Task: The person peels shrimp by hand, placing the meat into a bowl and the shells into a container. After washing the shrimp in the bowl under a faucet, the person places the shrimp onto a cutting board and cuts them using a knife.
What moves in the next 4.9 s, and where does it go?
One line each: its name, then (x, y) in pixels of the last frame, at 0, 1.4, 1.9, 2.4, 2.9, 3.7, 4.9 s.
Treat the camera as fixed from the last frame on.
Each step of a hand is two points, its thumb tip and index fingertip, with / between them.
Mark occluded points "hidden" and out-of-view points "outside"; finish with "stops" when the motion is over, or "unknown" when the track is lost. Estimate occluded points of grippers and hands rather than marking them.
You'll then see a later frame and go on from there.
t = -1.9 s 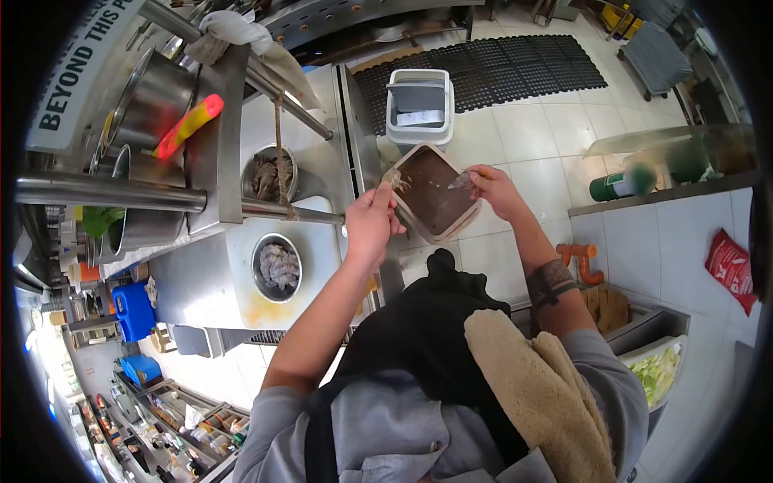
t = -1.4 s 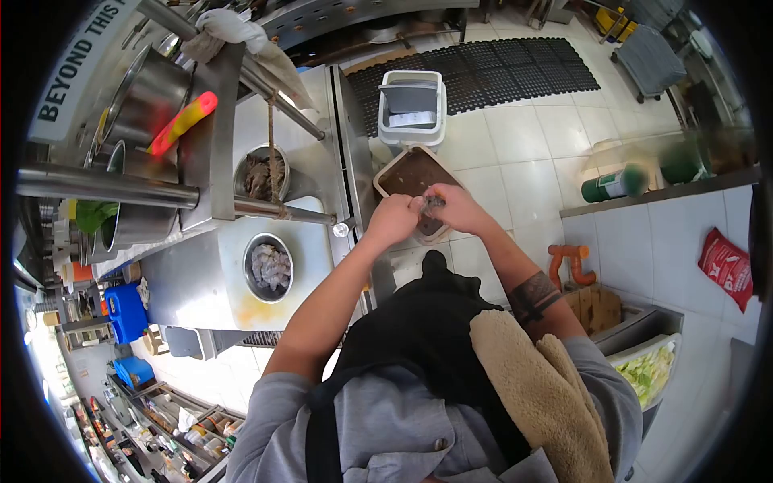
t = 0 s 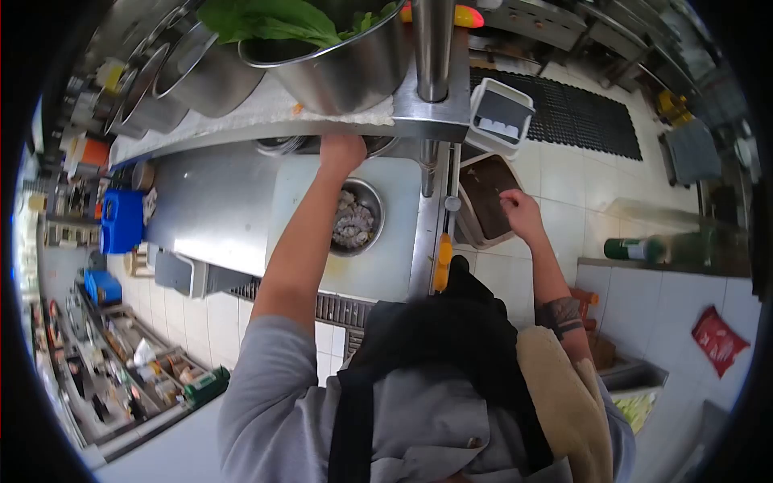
raw shrimp: hidden (491, 225) (503, 216) (507, 206) (522, 209) (516, 200) (495, 202)
left hand: (358, 138)/(352, 133) (492, 215)/(481, 213) (509, 221)/(496, 217) (498, 191)/(500, 207) (525, 195)/(511, 204) (517, 204)/(509, 190) (493, 199)/(482, 198)
right hand: (505, 198)/(503, 193) (491, 219)/(493, 234) (497, 212)/(495, 215) (514, 207)/(502, 190) (525, 192)/(521, 196) (519, 182)/(514, 181) (503, 196)/(496, 195)

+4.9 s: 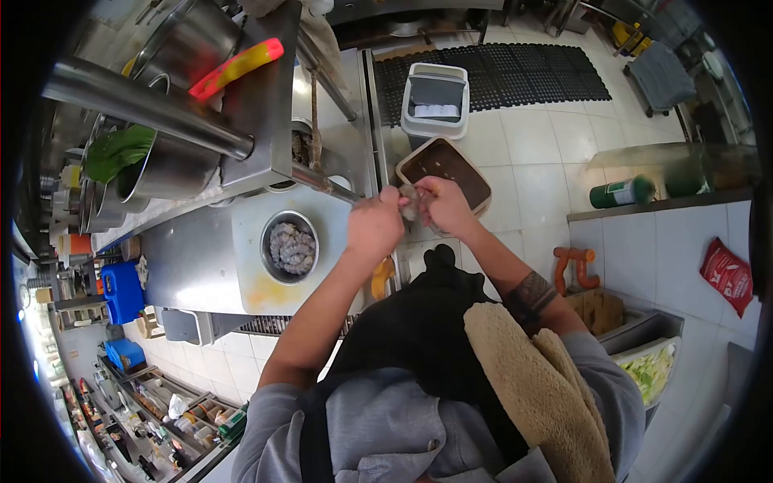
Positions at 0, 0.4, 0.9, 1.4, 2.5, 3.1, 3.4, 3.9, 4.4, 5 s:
raw shrimp: (411, 199) (402, 185) (421, 196) (379, 191) (460, 182) (453, 197) (309, 236) hidden hidden hidden
raw shrimp: hidden hidden hidden hidden hidden hidden hidden hidden (282, 185) (380, 220)
left hand: (404, 198)/(392, 200) (398, 189)/(392, 196) (411, 206)/(402, 205) (378, 196)/(372, 203) (426, 182)/(426, 206) (457, 199)/(450, 203) (304, 240)/(309, 242) (294, 179)/(279, 172) (280, 190)/(274, 174) (384, 221)/(380, 203)
right hand: (421, 189)/(413, 191) (409, 187)/(397, 179) (421, 174)/(413, 179) (439, 175)/(436, 171) (470, 169)/(464, 167) (455, 201)/(453, 189) (412, 204)/(407, 193) (450, 155)/(450, 145) (398, 205)/(396, 200) (386, 227)/(384, 232)

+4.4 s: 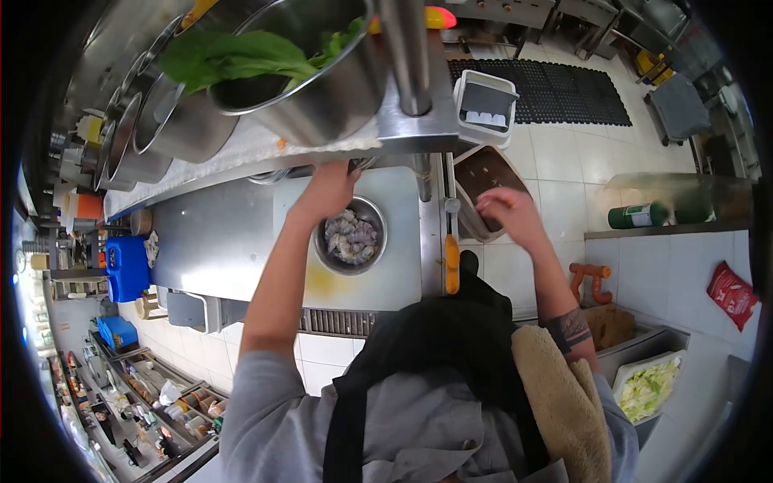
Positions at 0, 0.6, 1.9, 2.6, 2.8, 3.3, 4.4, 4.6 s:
raw shrimp: (360, 165) (481, 211) (518, 185) (510, 188) (511, 195) (497, 188) (499, 189) (512, 191)
left hand: (358, 170)/(351, 153) (490, 212)/(481, 196) (512, 174)/(517, 191) (512, 188)/(504, 196) (505, 197)/(493, 196) (484, 181)/(487, 202) (487, 171)/(485, 195) (504, 179)/(498, 204)
right hand: (485, 201)/(480, 196) (486, 219)/(481, 225) (516, 193)/(506, 177) (513, 176)/(507, 179) (510, 173)/(504, 178) (503, 167)/(506, 166) (513, 173)/(504, 179) (517, 186)/(507, 188)

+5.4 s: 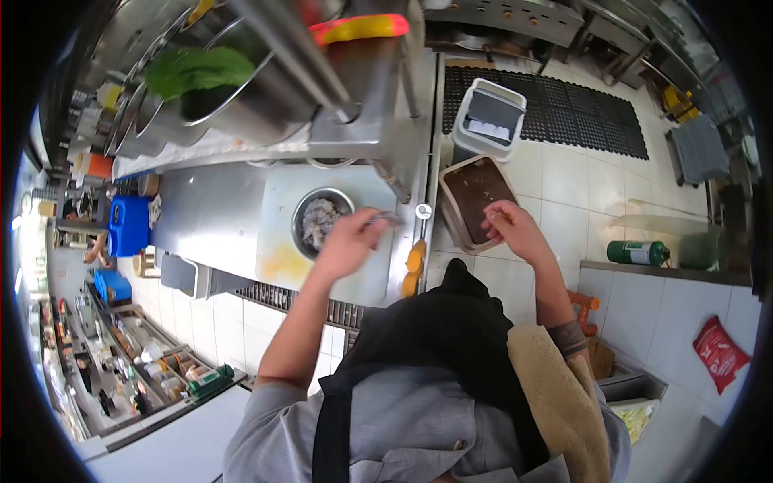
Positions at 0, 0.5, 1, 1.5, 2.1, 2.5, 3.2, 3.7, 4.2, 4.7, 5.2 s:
raw shrimp: hidden hidden hidden hidden (401, 208) (464, 219) (474, 221) (465, 211) (478, 215) (474, 214) (481, 217)
left hand: (384, 221)/(385, 218) (338, 126)/(333, 117) (337, 135)/(337, 124) (337, 140)/(334, 133) (400, 267)/(399, 267) (468, 223)/(461, 215) (476, 222)/(461, 218) (461, 191)/(464, 208) (481, 202)/(470, 209) (475, 201)/(468, 210) (480, 214)/(469, 218)
right hand: (491, 213)/(487, 210) (463, 222)/(461, 220) (449, 237)/(449, 236) (412, 226)/(412, 224) (412, 215)/(406, 222) (461, 227)/(463, 231) (479, 234)/(481, 238) (474, 215)/(464, 200) (478, 199)/(473, 199) (473, 196)/(469, 194) (485, 195)/(479, 195)

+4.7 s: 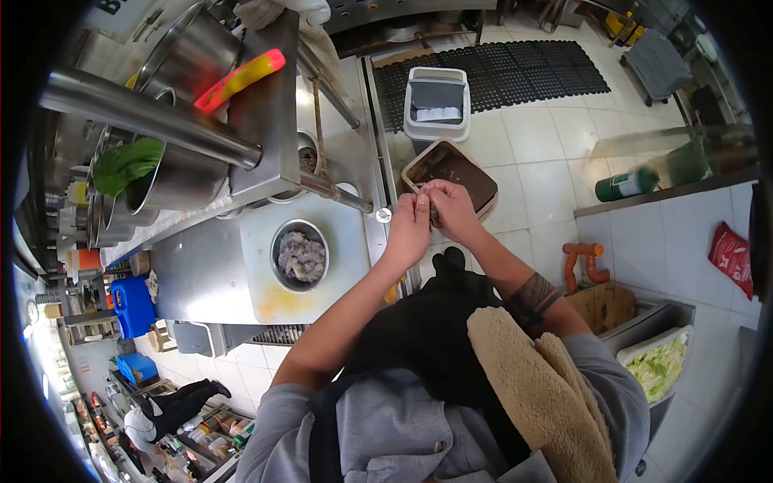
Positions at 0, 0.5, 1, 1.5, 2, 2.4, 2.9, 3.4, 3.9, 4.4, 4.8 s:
raw shrimp: (429, 203) (435, 204) (417, 209) (405, 209) (421, 198) (434, 205) (411, 195) (399, 194) (417, 201) (399, 201) (407, 189)
left hand: (424, 191)/(423, 201) (432, 202)/(424, 209) (410, 209)/(402, 208) (390, 207)/(395, 222) (402, 193)/(405, 218) (416, 194)/(417, 223) (387, 188)/(395, 215) (380, 187)/(391, 210) (395, 191)/(402, 215) (376, 188)/(383, 214) (383, 186)/(389, 208)
right hand: (423, 186)/(419, 185) (433, 181)/(427, 183) (427, 184)/(423, 188) (454, 178)/(457, 179) (429, 195)/(420, 188) (439, 190)/(430, 190) (445, 191)/(450, 186) (413, 183)/(402, 179) (431, 200)/(417, 190) (445, 200)/(441, 202) (432, 155)/(428, 155)

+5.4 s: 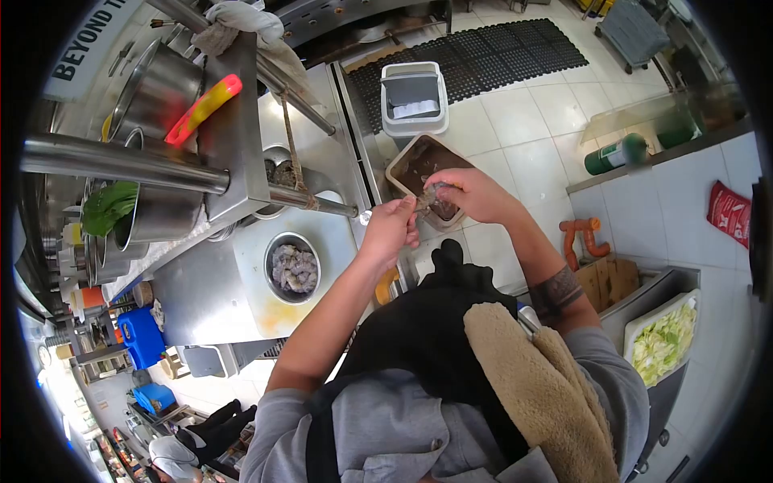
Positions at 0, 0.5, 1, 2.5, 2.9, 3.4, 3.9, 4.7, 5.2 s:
raw shrimp: (435, 194) (433, 202) (419, 199) (472, 171) (468, 170) (431, 187) (344, 223) hidden hidden
left hand: (411, 190)/(410, 212) (427, 205)/(419, 177) (415, 198)/(420, 179) (398, 199)/(406, 214) (425, 161)/(408, 164) (428, 184)/(422, 190) (327, 227)/(337, 233) (279, 181)/(281, 174) (263, 254)/(259, 238)
right hand: (441, 190)/(430, 185) (432, 183)/(425, 189) (423, 185)/(422, 187) (471, 166)/(464, 160) (481, 163)/(478, 152) (433, 198)/(432, 190) (422, 152)/(425, 144) (445, 199)/(445, 196) (375, 221)/(372, 204)

